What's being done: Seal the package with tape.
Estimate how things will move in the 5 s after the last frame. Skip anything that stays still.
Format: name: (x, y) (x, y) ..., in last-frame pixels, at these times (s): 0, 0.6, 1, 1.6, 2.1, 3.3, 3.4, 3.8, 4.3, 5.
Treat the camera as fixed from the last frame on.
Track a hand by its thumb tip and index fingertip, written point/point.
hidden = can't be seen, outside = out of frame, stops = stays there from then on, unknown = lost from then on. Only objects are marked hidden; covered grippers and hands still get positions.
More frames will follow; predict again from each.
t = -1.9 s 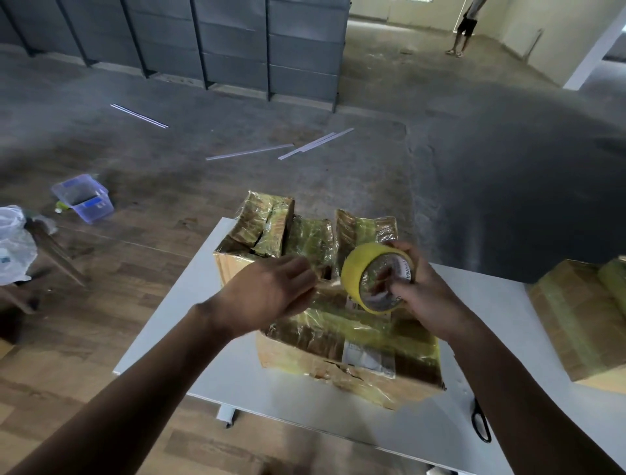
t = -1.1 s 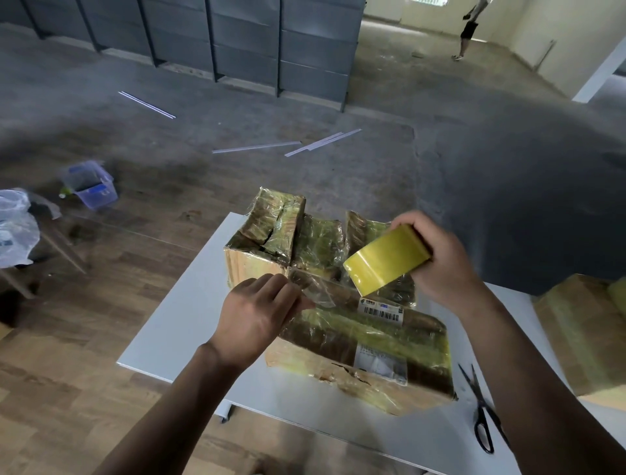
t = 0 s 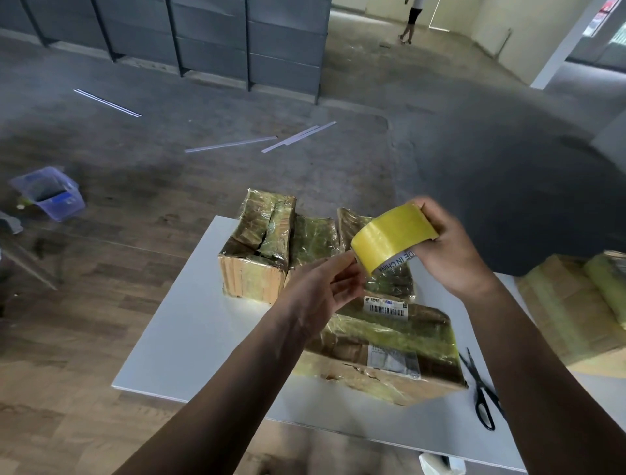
yellow packing tape roll: (394, 239) (409, 254) (430, 266) (397, 302) (367, 311) (349, 320) (348, 321) (348, 320) (347, 319) (372, 321)
left hand: (353, 255)/(361, 263) (371, 278)/(373, 281) (394, 284)/(395, 286) (321, 307)/(328, 307) (283, 285)/(274, 295) (267, 309)/(263, 319) (274, 314)/(274, 323) (281, 317)/(284, 330) (298, 283)/(287, 282) (303, 295)/(284, 283)
right hand: (401, 244)/(398, 222) (405, 254)/(409, 233) (430, 271)/(434, 248) (410, 301)/(407, 278) (369, 312)/(353, 276) (350, 323)/(332, 293) (347, 321)/(330, 292) (347, 321)/(332, 293) (341, 311)/(329, 285) (374, 317)/(347, 290)

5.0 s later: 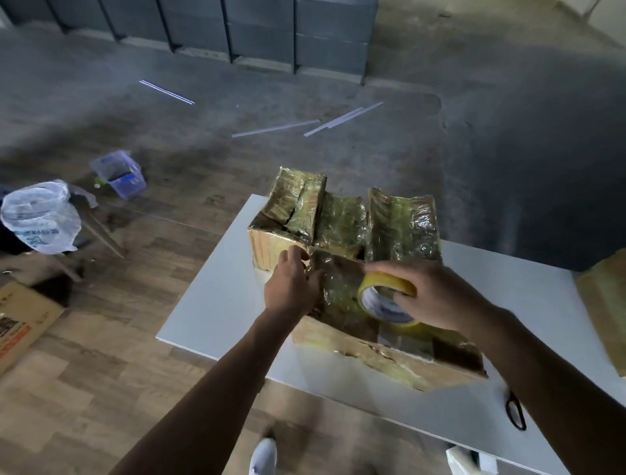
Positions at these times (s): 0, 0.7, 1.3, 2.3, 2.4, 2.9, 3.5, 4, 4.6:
yellow packing tape roll: (387, 298) (391, 296) (423, 304) (447, 304) (454, 308) (444, 310) (443, 310) (441, 310) (453, 301)
left hand: (322, 269)/(304, 256) (359, 324)/(347, 293) (344, 337)/(350, 287) (359, 337)/(354, 274) (357, 339)/(355, 280) (359, 340)/(359, 299) (365, 333)/(389, 301) (355, 338)/(347, 301) (381, 349)/(387, 295)
right hand: (391, 293)/(364, 264) (386, 295)/(374, 268) (412, 301)/(397, 284) (444, 291)/(414, 270) (447, 289)/(413, 273) (433, 293)/(403, 278) (432, 297)/(404, 278) (427, 291)/(401, 277) (447, 315)/(454, 269)

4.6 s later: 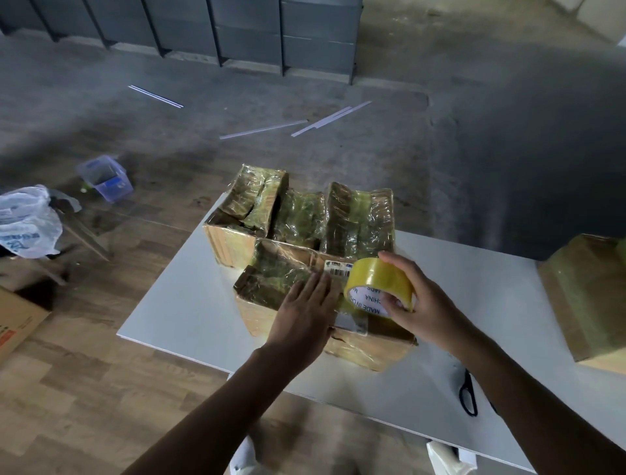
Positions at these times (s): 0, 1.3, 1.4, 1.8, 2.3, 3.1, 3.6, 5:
yellow packing tape roll: (378, 287) (443, 302) (459, 313) (446, 319) (453, 324) (427, 346) (416, 263) (370, 283)
taped cardboard box with barcode label: (327, 308) (327, 308) (327, 308) (327, 308) (325, 304) (322, 305) (375, 305) (314, 315)
left hand: (325, 338)/(330, 285) (357, 344)/(371, 287) (362, 339)/(374, 282) (385, 332)/(392, 282) (390, 335)/(415, 285) (391, 338)/(410, 302) (342, 313)/(341, 245) (298, 345)/(293, 261)
right hand: (376, 301)/(374, 255) (455, 299)/(429, 266) (469, 305)/(441, 277) (451, 308)/(421, 282) (457, 320)/(436, 287) (429, 338)/(406, 307) (417, 260)/(426, 211) (371, 288)/(362, 244)

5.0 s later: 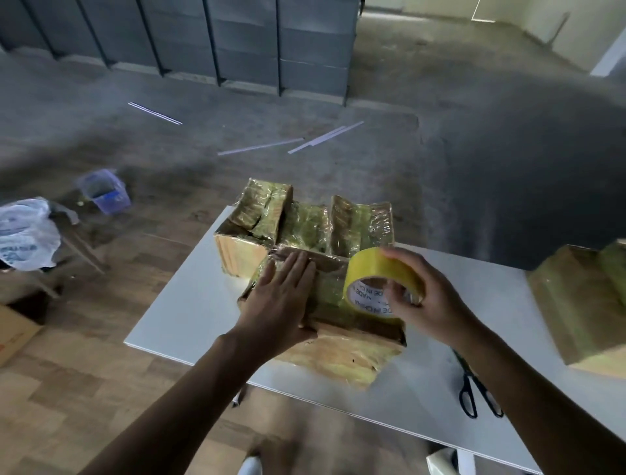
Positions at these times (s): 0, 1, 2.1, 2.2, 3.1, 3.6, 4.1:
yellow packing tape roll: (381, 283) (431, 332) (387, 262) (353, 279) (375, 307) (372, 303) (417, 329)
taped cardboard box with barcode label: (326, 317) (323, 315) (399, 333) (386, 347) (366, 347) (375, 350) (378, 351)
left hand: (311, 346)/(305, 266) (348, 340)/(371, 289) (347, 313)/(344, 260) (331, 322)/(321, 277) (294, 343)/(295, 291) (318, 361)/(319, 290) (317, 352)/(334, 299)
right hand: (382, 288)/(375, 247) (430, 332)/(408, 297) (392, 268)/(391, 218) (362, 279)/(351, 236) (380, 300)/(341, 275) (374, 313)/(372, 270) (417, 316)/(387, 300)

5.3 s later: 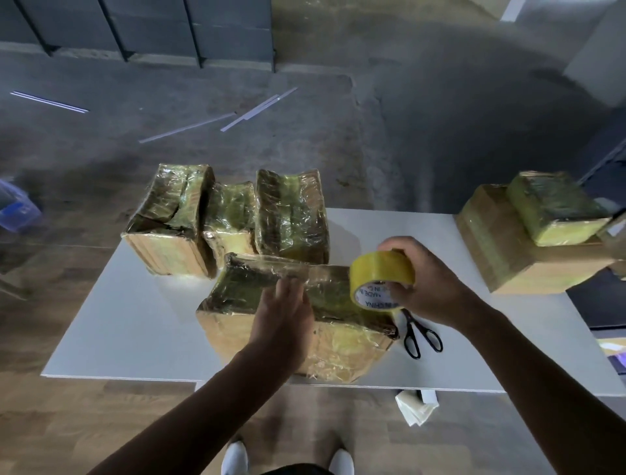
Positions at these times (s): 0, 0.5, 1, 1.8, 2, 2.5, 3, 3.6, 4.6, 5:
yellow packing tape roll: (380, 280) (415, 285) (410, 328) (403, 321) (388, 287) (229, 234) (246, 225) (312, 232) (329, 223) (375, 270)
taped cardboard box with barcode label: (298, 317) (292, 312) (290, 311) (285, 309) (277, 298) (273, 287) (267, 282) (273, 281) (269, 280) (263, 279)
left hand: (317, 310)/(311, 271) (329, 350)/(314, 291) (320, 348)/(332, 301) (367, 310)/(400, 281) (337, 299)/(366, 252) (223, 306)/(189, 254) (193, 297)/(177, 242) (195, 298)/(191, 240) (269, 294)/(273, 232) (272, 299)/(268, 237)
right hand: (384, 283)/(375, 249) (432, 283)/(409, 243) (419, 327)/(392, 305) (405, 315)/(384, 300) (395, 284)/(371, 246) (244, 235)/(230, 192) (264, 216)/(218, 179) (318, 219)/(277, 205) (343, 222)/(330, 186) (374, 263)/(360, 230)

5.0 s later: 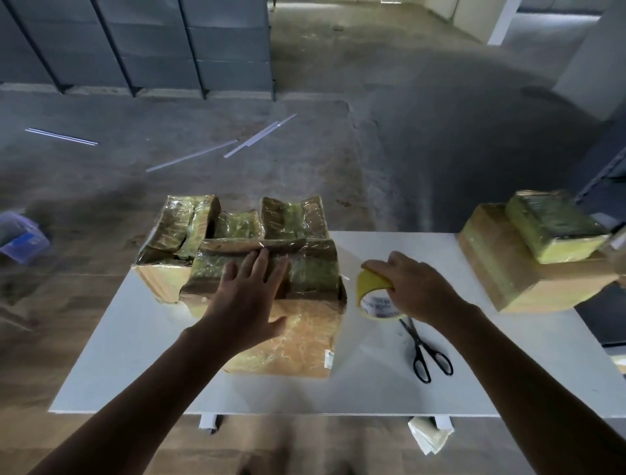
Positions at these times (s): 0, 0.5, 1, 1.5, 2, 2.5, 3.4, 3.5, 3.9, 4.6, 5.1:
yellow packing tape roll: (379, 294) (360, 306) (327, 267) (226, 309) (244, 293) (304, 296) (388, 311) (388, 311) (386, 302) (410, 336) (370, 333)
taped cardboard box with barcode label: (269, 306) (266, 305) (278, 307) (298, 328) (298, 328) (298, 328) (298, 328) (298, 328) (298, 328) (292, 326) (251, 332)
left hand: (279, 326)/(274, 265) (317, 299)/(337, 252) (256, 299)/(255, 258) (218, 360)/(184, 304) (219, 355)/(209, 297) (231, 345)/(225, 291) (248, 357)/(266, 304) (285, 353)/(297, 297) (315, 365)/(328, 306) (344, 343)/(336, 308) (318, 342)/(352, 303)
right hand: (378, 288)/(363, 255) (357, 298)/(342, 274) (334, 258)/(314, 219) (243, 315)/(215, 276) (264, 300)/(229, 252) (318, 308)/(290, 259) (391, 306)/(367, 286) (387, 306)/(364, 286) (393, 307)/(387, 270) (411, 324)/(386, 299) (375, 334)/(363, 306)

